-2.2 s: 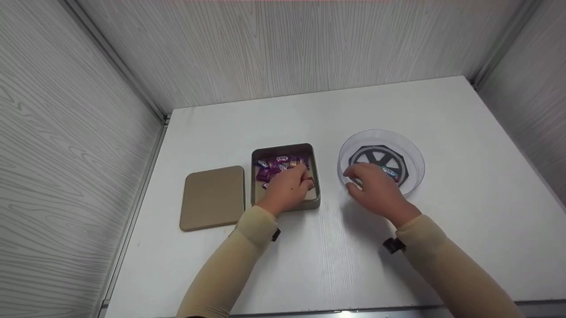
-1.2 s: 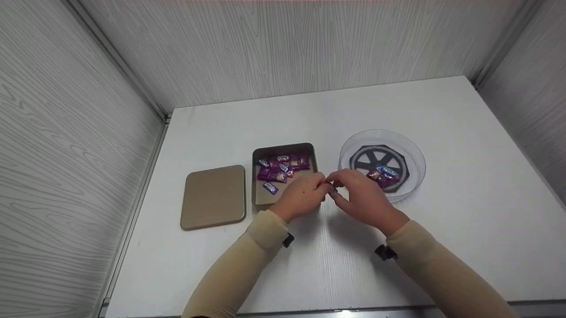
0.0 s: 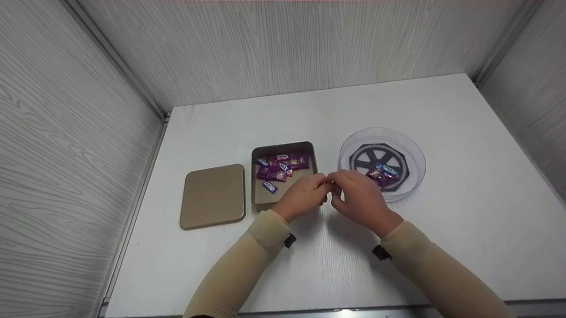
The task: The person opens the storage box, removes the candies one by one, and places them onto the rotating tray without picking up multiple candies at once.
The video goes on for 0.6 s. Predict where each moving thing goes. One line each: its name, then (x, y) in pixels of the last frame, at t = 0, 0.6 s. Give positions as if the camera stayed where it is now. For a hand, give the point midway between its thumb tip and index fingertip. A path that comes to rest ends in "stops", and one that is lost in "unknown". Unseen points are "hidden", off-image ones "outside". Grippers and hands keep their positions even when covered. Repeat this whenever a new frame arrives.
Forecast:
left hand: (326, 184) (308, 178)
right hand: (329, 182) (359, 164)

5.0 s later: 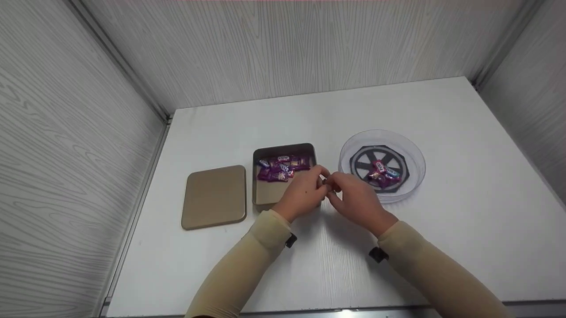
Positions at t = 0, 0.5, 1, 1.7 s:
blue and purple wrapped candy: (330, 181) (336, 184) (373, 166) (374, 166)
left hand: (325, 177) (323, 179) (311, 178) (283, 172)
right hand: (324, 186) (335, 181) (370, 164) (371, 164)

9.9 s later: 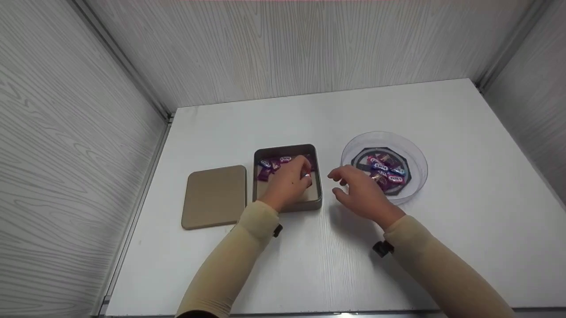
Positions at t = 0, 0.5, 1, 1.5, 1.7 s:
blue and purple wrapped candy: (307, 176) (320, 177) (329, 180) (336, 183) (351, 178)
left hand: (306, 169) (320, 171) (327, 178) stops
right hand: (328, 179) (323, 183) (326, 185) (336, 182) (348, 176)

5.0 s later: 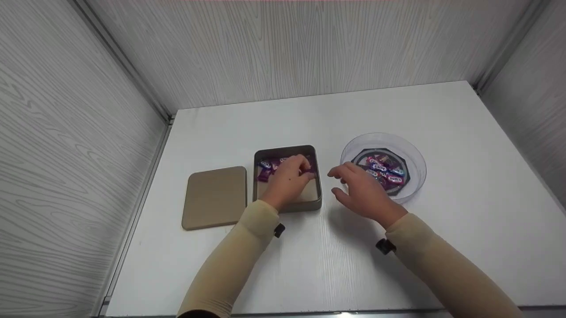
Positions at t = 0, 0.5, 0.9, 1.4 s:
purple wrapped candy: (310, 177) (325, 174) (330, 176) (358, 169)
left hand: (308, 169) (325, 170) (329, 170) (319, 171)
right hand: (327, 179) (325, 180) (334, 176) (359, 167)

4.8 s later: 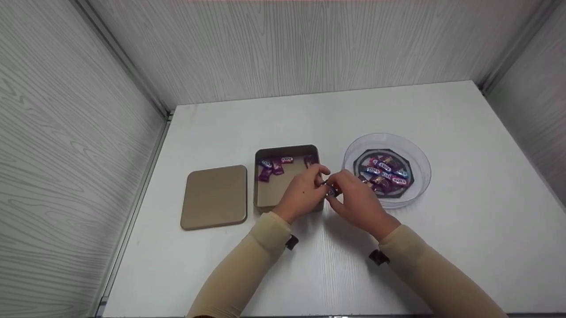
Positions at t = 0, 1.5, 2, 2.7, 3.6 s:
blue and purple wrapped candy: (333, 190) (370, 173) stops
left hand: (325, 175) (315, 178) (297, 173) (277, 174) (283, 179)
right hand: (325, 187) (367, 170) (368, 169) (369, 169) (366, 173)

